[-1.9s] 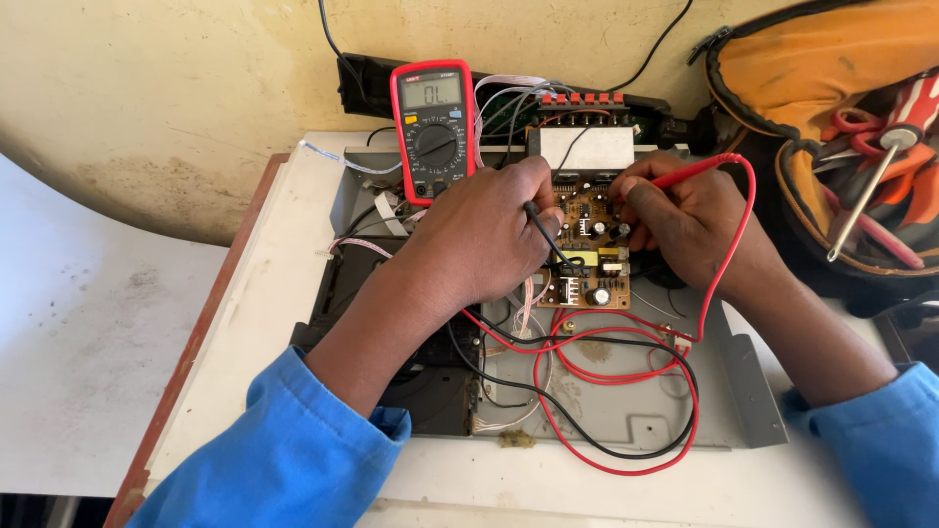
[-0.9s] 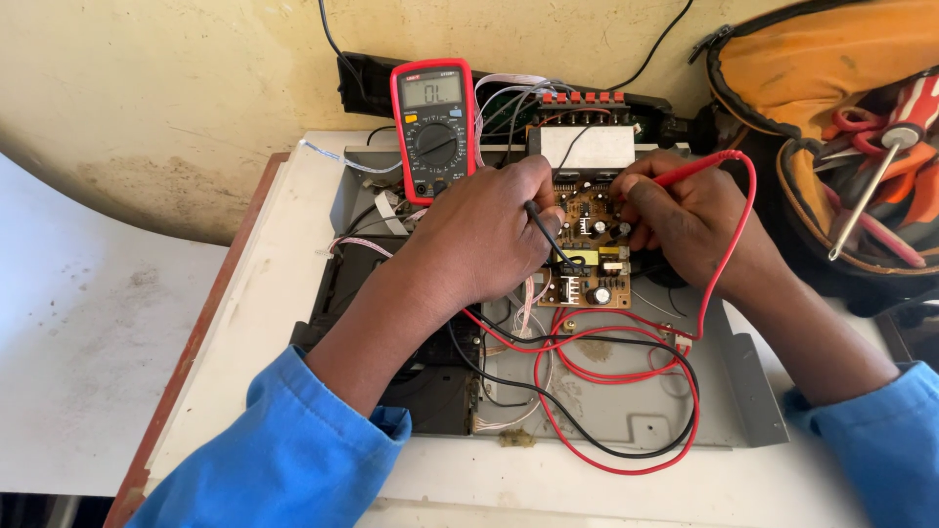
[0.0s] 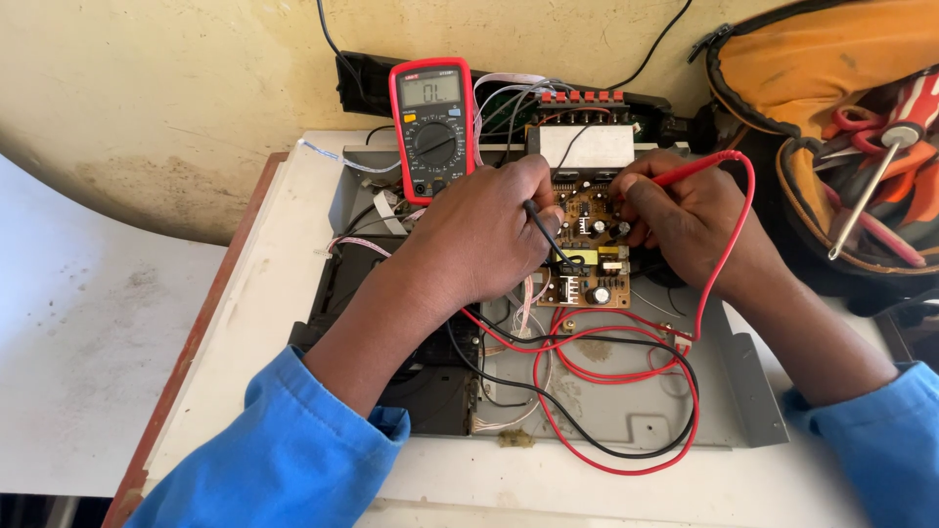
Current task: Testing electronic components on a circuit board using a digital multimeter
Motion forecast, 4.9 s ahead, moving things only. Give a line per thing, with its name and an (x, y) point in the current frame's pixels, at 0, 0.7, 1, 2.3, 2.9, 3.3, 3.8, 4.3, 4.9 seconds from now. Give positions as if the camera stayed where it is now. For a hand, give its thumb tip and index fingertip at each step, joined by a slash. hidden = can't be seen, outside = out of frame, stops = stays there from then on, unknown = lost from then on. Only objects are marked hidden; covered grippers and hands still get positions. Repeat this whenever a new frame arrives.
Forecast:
black multimeter test probe: (530, 207) (529, 206) (529, 206) (531, 208) (531, 207) (532, 207) (521, 200) stops

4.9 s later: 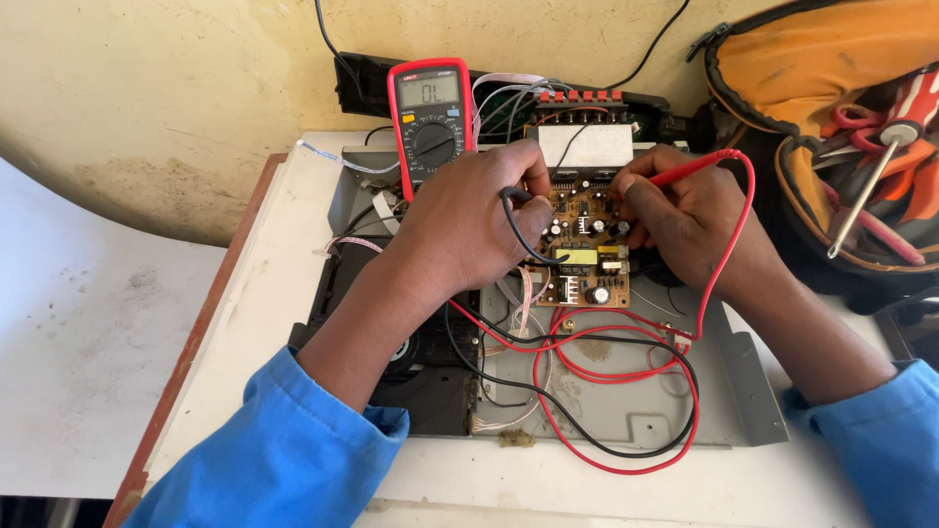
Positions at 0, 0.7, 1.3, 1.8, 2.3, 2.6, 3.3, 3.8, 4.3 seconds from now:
red multimeter test probe: (668, 176) (673, 169) (671, 174) (680, 184) (680, 185) (679, 195) stops
left hand: (531, 211)/(533, 203) (535, 215)/(535, 208) (536, 216)/(535, 209) (551, 199)/(543, 196) (539, 202)/(544, 196) (535, 199)/(539, 196) (549, 196)/(541, 199) (546, 197)/(540, 204) (542, 201)/(541, 207)
right hand: (627, 180)/(620, 197) (631, 172)/(634, 191) (631, 174)/(629, 193) (638, 176)/(624, 185) (637, 173)/(644, 185) (638, 183)/(643, 192) (648, 180)/(642, 189) stops

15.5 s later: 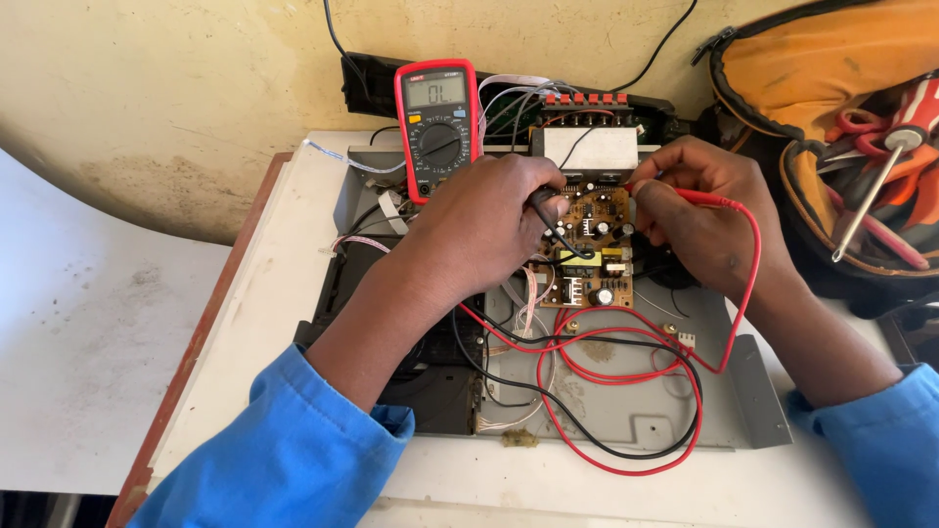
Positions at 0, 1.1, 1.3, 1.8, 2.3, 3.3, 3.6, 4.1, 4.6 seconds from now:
red multimeter test probe: (679, 194) (679, 163) (679, 163) (681, 163) (679, 165) (672, 171) stops
black multimeter test probe: (540, 195) (539, 193) (540, 192) (553, 209) (557, 211) (563, 202) stops
left hand: (550, 203)/(542, 220) (556, 198)/(552, 205) (558, 198)/(551, 208) (559, 225)/(543, 238) (570, 229)/(555, 239) (582, 226)/(568, 216) (581, 226)/(568, 214) (581, 226)/(567, 227) (582, 226)/(569, 226)
right hand: (643, 188)/(636, 190) (638, 163)/(641, 175) (638, 163)/(646, 175) (647, 156)/(644, 177) (641, 158)/(644, 176) (631, 160)/(643, 182) stops

